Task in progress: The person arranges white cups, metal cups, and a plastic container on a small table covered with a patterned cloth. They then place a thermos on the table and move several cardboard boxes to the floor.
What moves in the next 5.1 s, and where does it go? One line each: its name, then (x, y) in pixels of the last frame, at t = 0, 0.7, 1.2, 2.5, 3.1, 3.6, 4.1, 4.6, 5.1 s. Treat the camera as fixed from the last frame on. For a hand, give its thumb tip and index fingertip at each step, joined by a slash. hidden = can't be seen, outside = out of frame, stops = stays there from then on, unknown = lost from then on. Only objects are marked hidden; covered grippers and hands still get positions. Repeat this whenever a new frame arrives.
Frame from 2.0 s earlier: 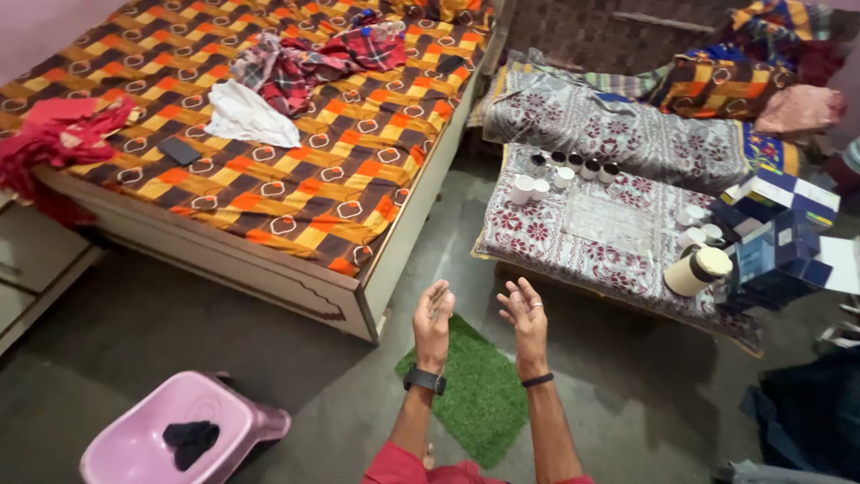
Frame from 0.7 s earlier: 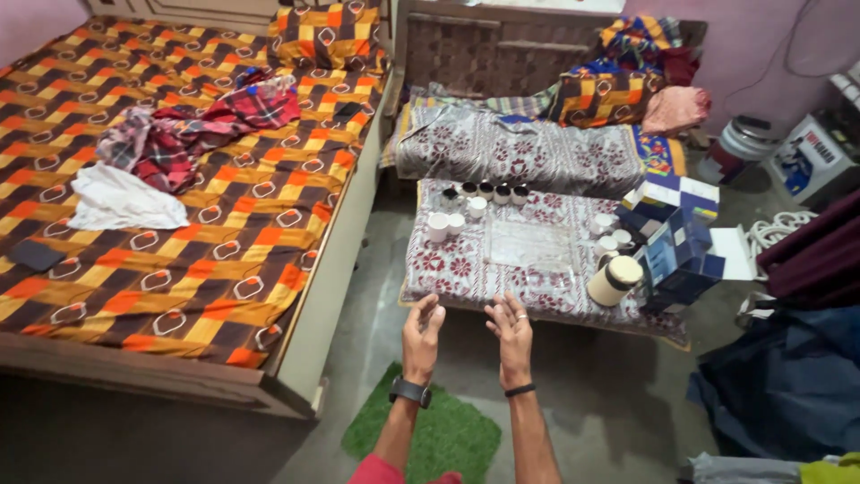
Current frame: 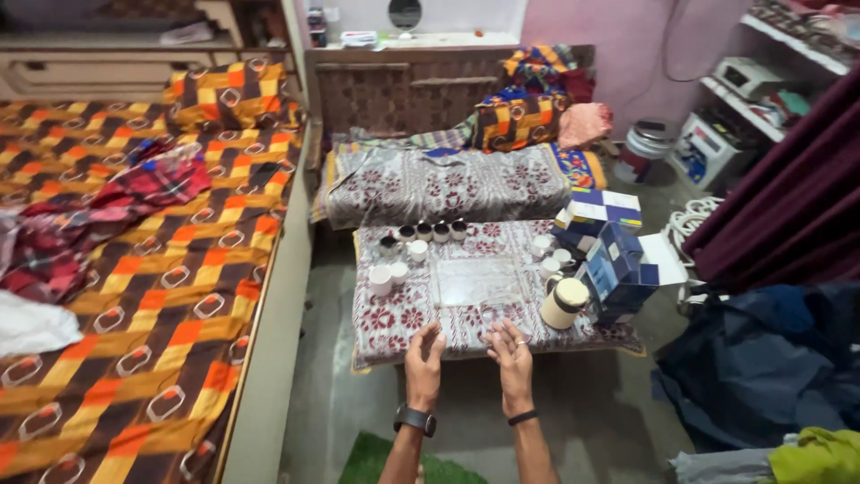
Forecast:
left hand: (441, 337)/(435, 325) (436, 278)/(434, 270) (446, 259)/(443, 252) (492, 237)/(482, 233) (475, 224)/(467, 221) (448, 217)/(443, 219) (444, 235)/(428, 234) (447, 287)/(426, 267) (425, 311)/(427, 282)
right hand: (497, 338)/(503, 321) (484, 283)/(495, 273) (495, 269)/(505, 261) (531, 236)/(536, 231) (527, 227)/(532, 221) (501, 223)/(509, 218) (476, 254)/(486, 251) (445, 285)/(458, 268) (449, 315)/(452, 280)

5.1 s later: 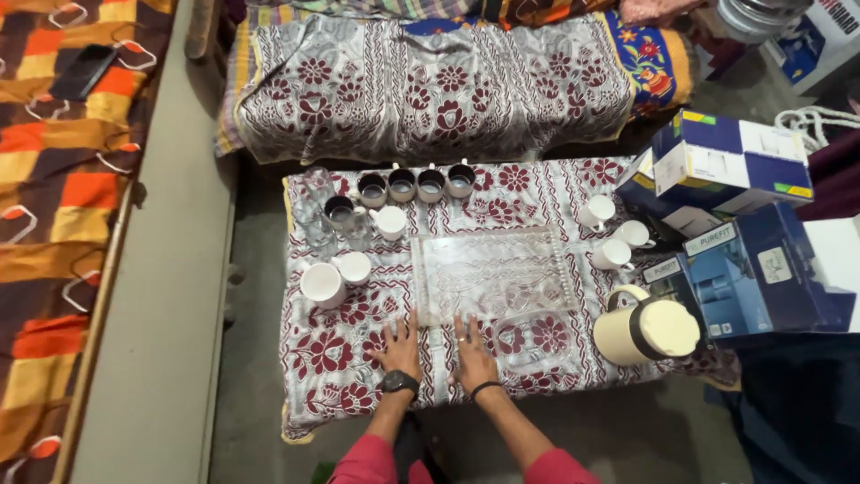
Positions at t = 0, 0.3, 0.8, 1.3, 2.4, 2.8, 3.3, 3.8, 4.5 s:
left hand: (410, 361)/(413, 309) (404, 359)/(414, 308) (414, 366)/(416, 314) (419, 359)/(415, 313) (417, 374)/(406, 328) (434, 364)/(425, 303) (437, 367)/(433, 307) stops
right hand: (453, 381)/(459, 315) (455, 388)/(459, 323) (460, 399)/(457, 329) (460, 393)/(459, 330) (450, 399)/(457, 329) (453, 403)/(457, 333) (454, 402)/(456, 333) (459, 405)/(458, 334) (449, 370)/(456, 333)

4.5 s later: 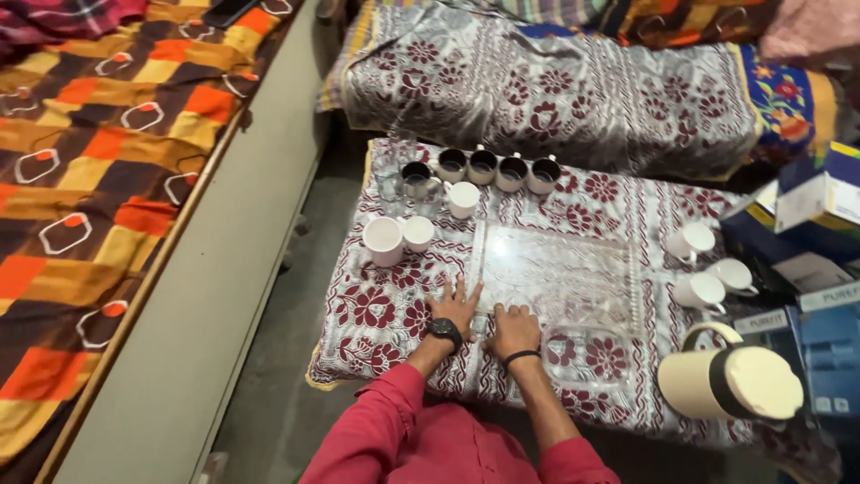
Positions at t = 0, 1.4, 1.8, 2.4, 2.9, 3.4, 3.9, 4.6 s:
small white cup: (418, 234) (419, 232) (448, 252) (449, 255) (509, 235) (515, 231) stops
left hand: (476, 341)/(480, 280) (431, 257)/(430, 243) (453, 267)/(453, 266) (451, 272)/(445, 239) (510, 257)/(506, 219) (514, 251)/(512, 216) (507, 254)/(493, 209) (501, 256)/(479, 210)
right hand: (483, 347)/(500, 311) (482, 346)/(493, 296) stops

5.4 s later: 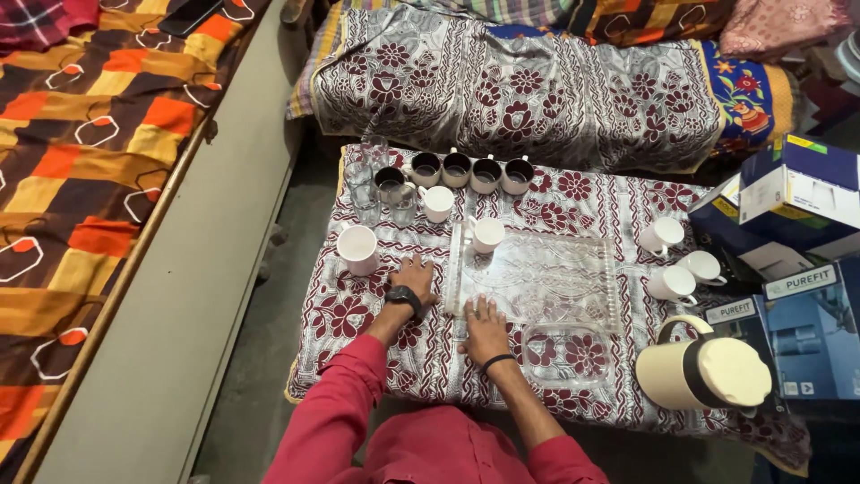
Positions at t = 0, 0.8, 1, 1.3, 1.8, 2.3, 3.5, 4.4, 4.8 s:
small white cup: (438, 203) (439, 203) (446, 193) (471, 236) (483, 268) (482, 268) (481, 265) (484, 278) (483, 295)
left hand: (438, 302)/(428, 263) (441, 220)/(433, 210) (447, 212)/(441, 209) (473, 256)/(465, 257) (487, 288)/(478, 288) (484, 288)/(474, 273) (479, 289)/(463, 260) (465, 288)/(462, 278) (465, 306)/(463, 300)
right hand: (461, 349)/(470, 298) (466, 349)/(473, 297) (467, 349)/(473, 297) (466, 350)/(472, 300) (464, 346)/(471, 311) (465, 350)/(472, 309) (464, 351)/(474, 305) (466, 348)/(478, 312) (470, 339)/(478, 350)

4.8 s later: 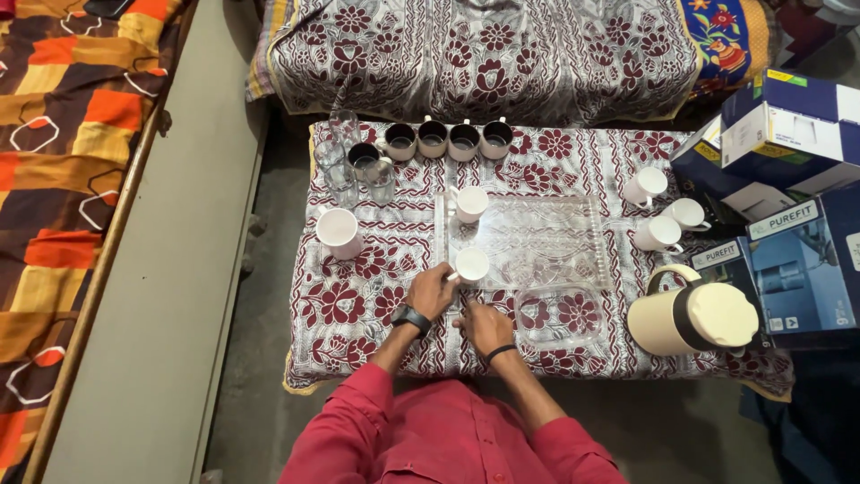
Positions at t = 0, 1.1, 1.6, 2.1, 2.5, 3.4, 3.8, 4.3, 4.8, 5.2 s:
small white cup: (658, 233) (658, 233) (658, 233) (658, 233) (658, 233) (658, 233) (658, 233) (660, 233) (656, 216) (590, 209)
left hand: (454, 279)/(452, 273) (446, 256)/(445, 239) (473, 220)/(461, 171) (462, 219)/(443, 176) (430, 263)/(418, 231) stops
right hand: (462, 311)/(471, 321) (453, 326)/(473, 328) (450, 322)/(471, 325) (452, 322)/(474, 327) (472, 290)/(493, 262) (500, 279)/(538, 237) (615, 243)/(656, 229) (620, 238)/(661, 232) (610, 238)/(641, 227) (588, 225)/(592, 221)

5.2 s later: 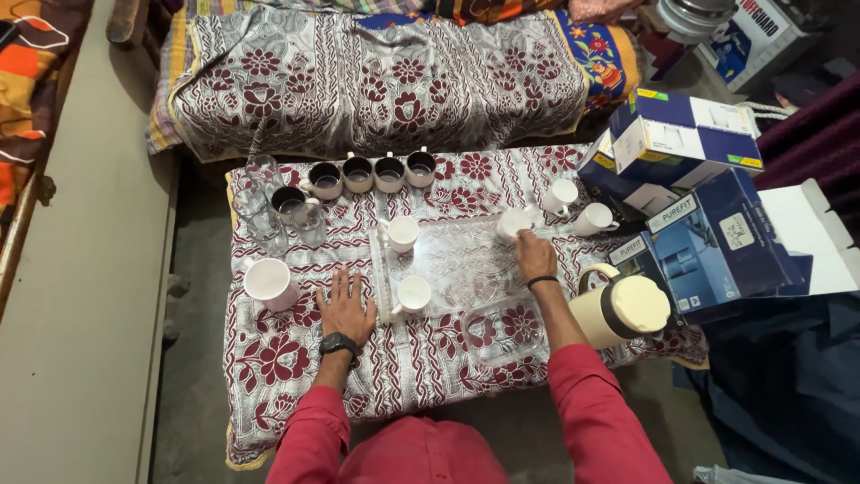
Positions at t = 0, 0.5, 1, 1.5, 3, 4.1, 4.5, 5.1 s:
small white cup: (560, 196) (560, 196) (560, 196) (560, 196) (566, 195) (542, 241) (521, 280) (522, 284)
right hand: (516, 239)/(520, 235) (512, 241)/(527, 224) (497, 240)/(527, 217) (507, 241)/(537, 221) (553, 202)/(568, 183) (544, 259)/(550, 255) (522, 295)/(528, 288) (544, 299)/(553, 284)

